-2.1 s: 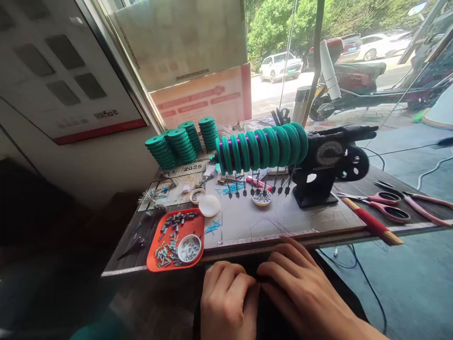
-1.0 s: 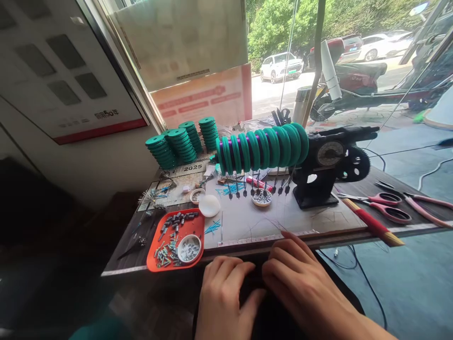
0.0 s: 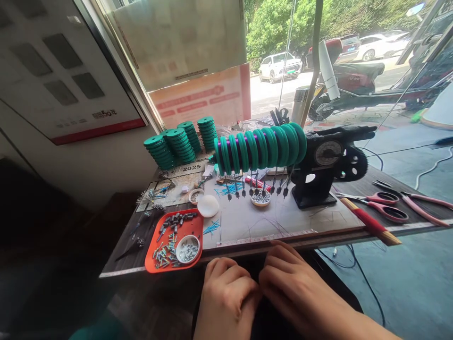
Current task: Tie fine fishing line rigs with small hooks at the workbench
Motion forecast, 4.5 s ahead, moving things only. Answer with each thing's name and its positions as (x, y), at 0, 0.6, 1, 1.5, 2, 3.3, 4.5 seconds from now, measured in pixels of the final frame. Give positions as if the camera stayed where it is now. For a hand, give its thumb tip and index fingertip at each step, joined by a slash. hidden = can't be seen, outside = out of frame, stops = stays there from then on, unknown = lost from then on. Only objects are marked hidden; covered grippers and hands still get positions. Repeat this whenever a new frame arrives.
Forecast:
thin purple fishing line: (260, 283) (261, 279) (254, 285) (245, 276) (247, 278) (241, 270) (237, 246)
tiny metal swivel: hidden hidden hidden (188, 251) (195, 257) (237, 270) (229, 247)
left hand: (252, 290)/(258, 302) (251, 284)/(257, 284) (244, 285)/(245, 298) (184, 250)/(189, 252) (193, 253)/(195, 263) (232, 278)/(242, 277) (227, 277)/(225, 249)
right hand: (264, 280)/(271, 300) (265, 277)/(273, 293) (260, 277)/(261, 287) (253, 267)/(253, 280) (257, 274)/(256, 285) (246, 271)/(243, 280) (247, 242)/(246, 255)

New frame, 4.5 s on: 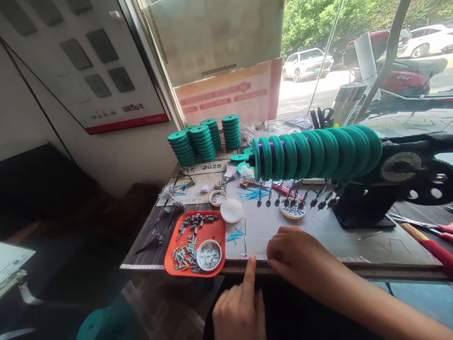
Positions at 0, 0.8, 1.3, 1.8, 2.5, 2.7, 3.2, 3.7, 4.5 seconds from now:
thin purple fishing line: (263, 257) (280, 252) (282, 252) (316, 259) (316, 247) (317, 247) (321, 247) (322, 247) (317, 253)
tiny metal swivel: (253, 256) (251, 253) (250, 252) (309, 260) hidden hidden hidden hidden hidden
left hand: (250, 289)/(250, 258) (238, 280)/(249, 257) (238, 275)/(246, 255) (318, 272)/(306, 266) (325, 255)/(318, 273) (334, 265)/(316, 269) (346, 284)/(333, 270) (339, 265)/(327, 285) (334, 278)/(323, 286)
right hand: (277, 255)/(275, 270) (310, 247)/(318, 262) (311, 251)/(323, 262) (321, 256)/(331, 274) (321, 257)/(337, 281) (319, 261)/(338, 285) (326, 260)/(337, 276) (332, 259)/(339, 273) (335, 273)/(318, 272)

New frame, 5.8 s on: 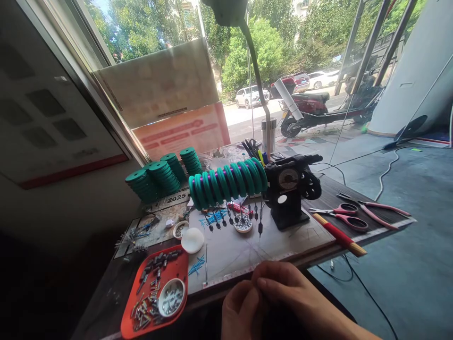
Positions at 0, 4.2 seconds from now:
thin purple fishing line: (252, 268) (260, 278)
right hand: (257, 282)/(256, 286) (288, 322)/(275, 300)

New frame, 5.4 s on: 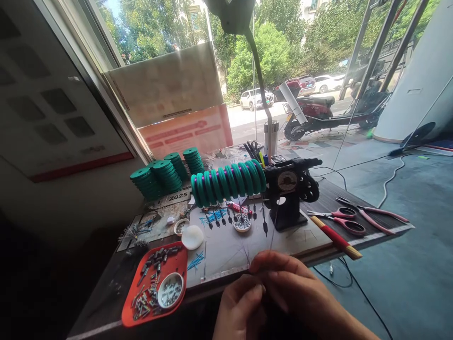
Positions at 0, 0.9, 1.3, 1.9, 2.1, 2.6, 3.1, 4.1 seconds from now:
thin purple fishing line: (250, 264) (244, 258) (271, 280) (285, 279) (251, 268) (250, 266) (261, 267) (286, 276)
tiny metal swivel: (263, 287) (267, 291) (268, 293) (286, 292) (249, 271) (255, 276) (261, 281) (295, 292)
left hand: (267, 286)/(268, 292) (256, 276)/(256, 285) (270, 290)/(267, 298) (287, 290)/(289, 301) (266, 282)/(269, 295) (248, 274)/(255, 282) (261, 281)/(263, 291) (304, 296)/(293, 299)
right hand: (266, 276)/(255, 268) (250, 270)/(253, 279) (281, 288)/(285, 307) (309, 316)/(307, 325) (261, 283)/(258, 288) (255, 269)/(257, 274) (264, 255)/(264, 260) (270, 298)/(260, 296)

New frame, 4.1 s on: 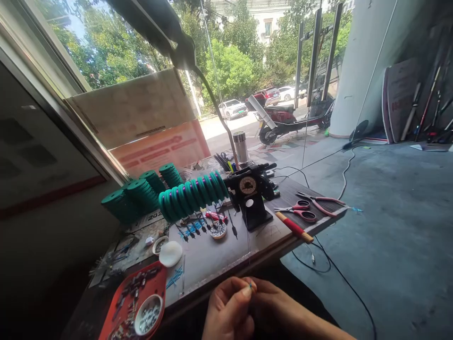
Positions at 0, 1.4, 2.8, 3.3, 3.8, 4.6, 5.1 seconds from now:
thin purple fishing line: (251, 276) (224, 268) (240, 279) (201, 276) (217, 277) (225, 284) (192, 283)
tiny metal swivel: (251, 287) hidden (240, 288) (206, 280) (216, 286) (222, 293) hidden
left hand: (256, 288)/(252, 295) (235, 277)/(239, 291) (239, 291)/(237, 291) (211, 294)/(222, 283) (215, 288)/(208, 290) (224, 291)/(224, 300) (209, 291)/(221, 293)
right hand: (242, 300)/(235, 301) (233, 276)/(235, 285) (244, 301)/(247, 314) (191, 278)/(193, 284) (223, 310)/(226, 313) (228, 336)/outside (185, 276)/(185, 280)

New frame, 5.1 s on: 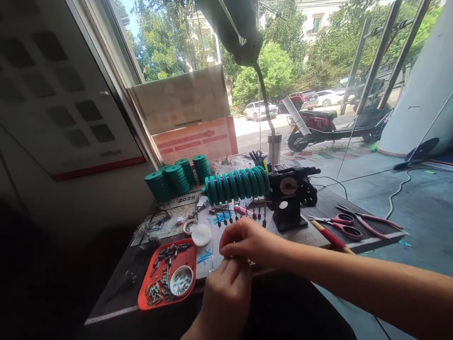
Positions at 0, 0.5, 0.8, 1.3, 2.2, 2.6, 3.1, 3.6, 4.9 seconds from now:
thin purple fishing line: (230, 257) (257, 259) (232, 246) (252, 257) (250, 255) (253, 258) (250, 256) (233, 245) (251, 256)
right hand: (225, 248)/(226, 252) (255, 294)/(256, 304) (221, 240)/(224, 248) (258, 288)/(257, 291) (254, 277)/(249, 280) (261, 291)/(251, 289) (242, 284)/(253, 305) (229, 255)/(229, 258) (255, 280)/(252, 285)

